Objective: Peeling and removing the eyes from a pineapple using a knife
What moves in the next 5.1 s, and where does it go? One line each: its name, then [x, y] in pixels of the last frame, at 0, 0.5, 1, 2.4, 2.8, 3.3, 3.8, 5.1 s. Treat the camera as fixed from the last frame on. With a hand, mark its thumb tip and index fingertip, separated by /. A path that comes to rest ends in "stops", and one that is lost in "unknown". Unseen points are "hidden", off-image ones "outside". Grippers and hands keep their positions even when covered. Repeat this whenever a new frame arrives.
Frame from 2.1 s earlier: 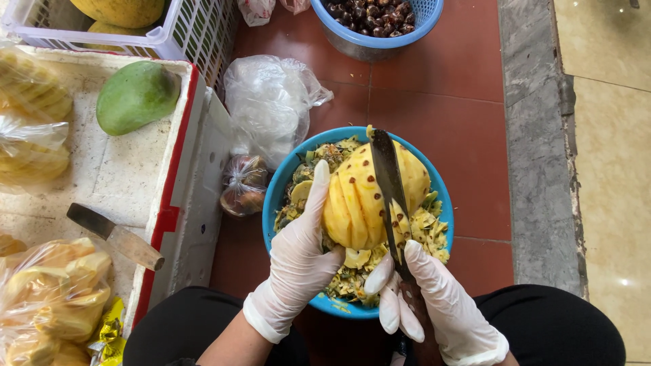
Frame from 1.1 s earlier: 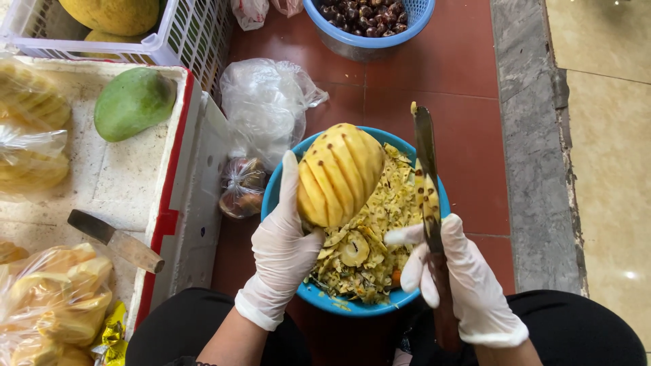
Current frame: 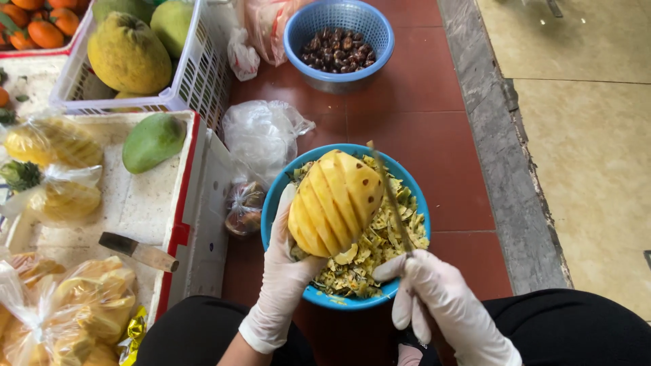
peeled yellow pineapple: [335, 203] [329, 205] [327, 204] [334, 207] [333, 206] [338, 210] [346, 220] [335, 214]
long dark knife with brown wooden handle: [409, 249] [381, 255] [376, 253] [397, 248] [395, 248] [397, 242] [407, 235] [374, 249]
left hand: [335, 248]/[293, 190] [336, 254]/[288, 197] [332, 252]/[289, 193] [336, 252]/[299, 193] [337, 252]/[300, 192] [339, 256]/[297, 195] [339, 259]/[300, 196] [321, 251]/[273, 214]
right hand: [411, 253]/[379, 275] [378, 273]/[371, 275] [373, 271]/[375, 283] [409, 240]/[358, 281] [406, 240]/[357, 280] [409, 240]/[359, 277] [421, 229]/[366, 281] [373, 276]/[363, 281]

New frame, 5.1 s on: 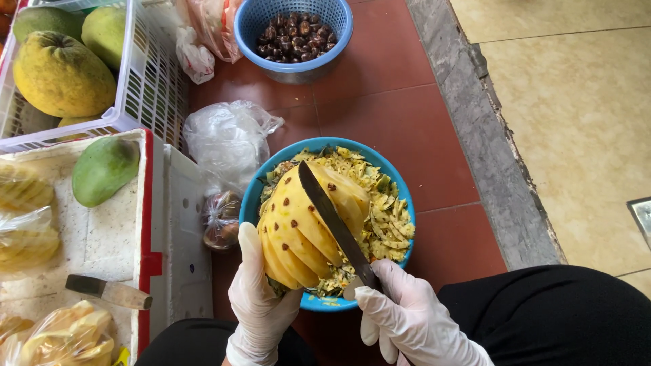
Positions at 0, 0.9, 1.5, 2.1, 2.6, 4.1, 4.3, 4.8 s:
peeled yellow pineapple: [310, 222] [316, 218] [319, 222] [316, 217] [302, 210] [312, 218] [316, 219] [307, 215]
long dark knife with brown wooden handle: [356, 256] [386, 246] [389, 245] [396, 241] [378, 233] [357, 236] [361, 246] [376, 246]
left hand: [302, 263]/[238, 236] [298, 258]/[254, 227] [302, 264]/[260, 229] [294, 258]/[263, 221] [299, 272]/[280, 219] [301, 280]/[292, 222] [306, 283]/[296, 223] [303, 277]/[301, 227]
right hand: [358, 288]/[349, 291] [400, 243]/[349, 294] [405, 233]/[360, 296] [407, 230]/[361, 278] [373, 222]/[356, 246] [356, 250]/[346, 271] [353, 258]/[353, 265] [391, 244]/[348, 279]

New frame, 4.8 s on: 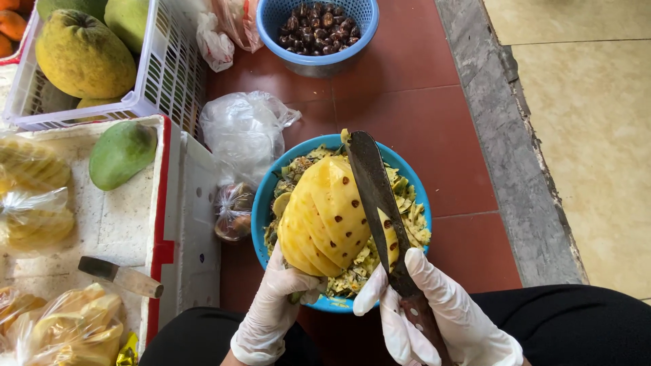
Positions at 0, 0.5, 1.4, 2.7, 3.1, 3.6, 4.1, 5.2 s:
peeled yellow pineapple: [323, 217] [326, 220] [336, 219] [324, 217] [323, 214] [326, 220] [332, 228] [324, 212]
long dark knife with brown wooden handle: [396, 256] [395, 259] [423, 247] [372, 266] [371, 260] [391, 262] [393, 263] [370, 270]
left hand: [316, 282]/[316, 228] [314, 285]/[313, 225] [319, 285]/[311, 224] [302, 276]/[323, 253] [309, 276]/[315, 230] [301, 276]/[333, 257] [303, 282]/[330, 264] [305, 269]/[315, 233]
right hand: [413, 256]/[364, 288] [411, 257]/[367, 289] [438, 238]/[371, 278] [367, 281]/[366, 291] [367, 274]/[359, 295] [405, 265]/[367, 306] [406, 270]/[377, 283] [369, 291]/[380, 304]

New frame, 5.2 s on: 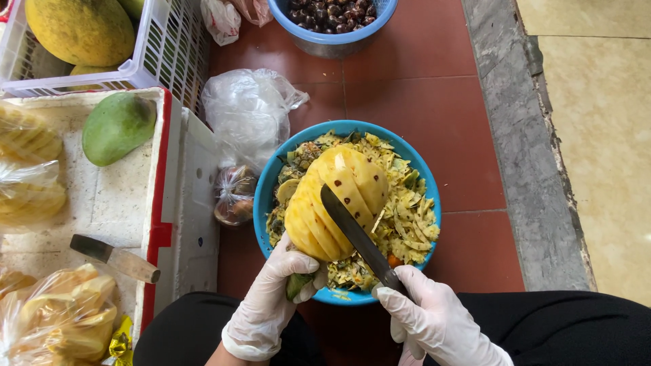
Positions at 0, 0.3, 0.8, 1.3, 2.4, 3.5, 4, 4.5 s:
peeled yellow pineapple: [336, 203] [339, 207] [343, 208] [342, 207] [343, 211] [357, 218] [332, 196] [333, 197]
long dark knife with brown wooden handle: [380, 266] [380, 267] [376, 256] [376, 255] [393, 262] [394, 245] [389, 270] [373, 272]
left hand: [314, 263]/[324, 224] [316, 266]/[329, 227] [319, 272]/[327, 228] [325, 280]/[323, 214] [314, 266]/[336, 239] [323, 284]/[338, 221] [313, 250]/[325, 217] [314, 249]/[331, 234]
right hand: [379, 289]/[389, 303] [379, 290]/[381, 300] [369, 272]/[362, 265] [371, 271]/[367, 279] [408, 271]/[370, 313] [402, 250]/[365, 295] [393, 286]/[377, 297] [370, 289]/[383, 305]

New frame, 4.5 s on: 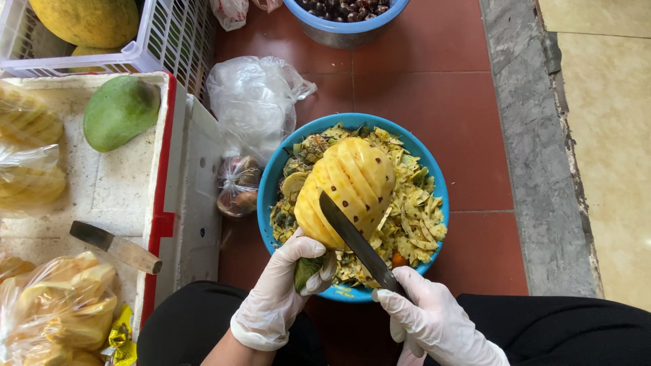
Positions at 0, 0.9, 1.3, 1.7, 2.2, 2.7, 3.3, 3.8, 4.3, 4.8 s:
peeled yellow pineapple: [344, 193] [351, 198] [355, 198] [351, 200] [357, 205] [363, 212] [348, 201] [344, 194] [348, 194] [327, 185]
long dark knife with brown wooden handle: [381, 272] [374, 259] [388, 278] [398, 269] [394, 269] [390, 262] [417, 254] [378, 283] [372, 262] [429, 244]
left hand: [322, 247]/[340, 231] [332, 262]/[333, 207] [333, 263]/[331, 212] [323, 250]/[340, 239] [324, 256]/[346, 237] [330, 264]/[350, 236] [331, 254]/[334, 215] [327, 254]/[329, 213] [333, 258]/[328, 214] [317, 241]/[316, 208]
right hand: [378, 290]/[390, 306] [371, 267]/[361, 285] [395, 296]/[371, 310] [415, 277]/[377, 299] [416, 278]/[372, 309] [406, 271]/[368, 302] [430, 263]/[383, 293] [371, 300]/[369, 298] [363, 276]/[365, 287] [435, 251]/[395, 276]

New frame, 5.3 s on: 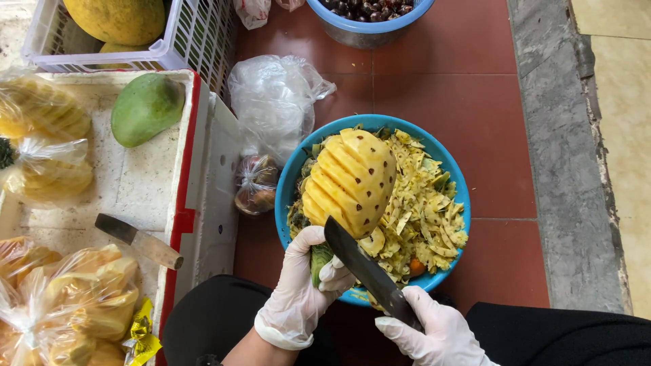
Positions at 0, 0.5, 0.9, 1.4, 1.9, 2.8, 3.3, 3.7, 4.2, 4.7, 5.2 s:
peeled yellow pineapple: [349, 184] [350, 185] [336, 183] [339, 181] [341, 180] [350, 181] [356, 190] [353, 190] [354, 190] [367, 194] [340, 180]
long dark knife with brown wooden handle: [390, 296] [384, 288] [407, 268] [394, 292] [393, 292] [384, 268] [407, 275] [405, 274] [406, 276] [396, 262] [399, 283]
left hand: [330, 235]/[333, 248] [332, 238]/[343, 255] [325, 235]/[338, 236] [316, 237]/[338, 235] [316, 235]/[340, 238] [331, 240]/[332, 268] [325, 243]/[345, 262] [322, 244]/[356, 248] [322, 245]/[355, 252] [333, 249]/[334, 284] [312, 238]/[327, 265]
right hand: [382, 320]/[387, 305] [369, 305]/[378, 279] [397, 292]/[397, 295] [385, 315]/[385, 298] [385, 313]/[381, 303] [377, 289]/[366, 290] [424, 295]/[385, 316] [419, 301]/[381, 324] [419, 306]/[385, 321] [414, 275]/[371, 305] [404, 315]/[387, 310]

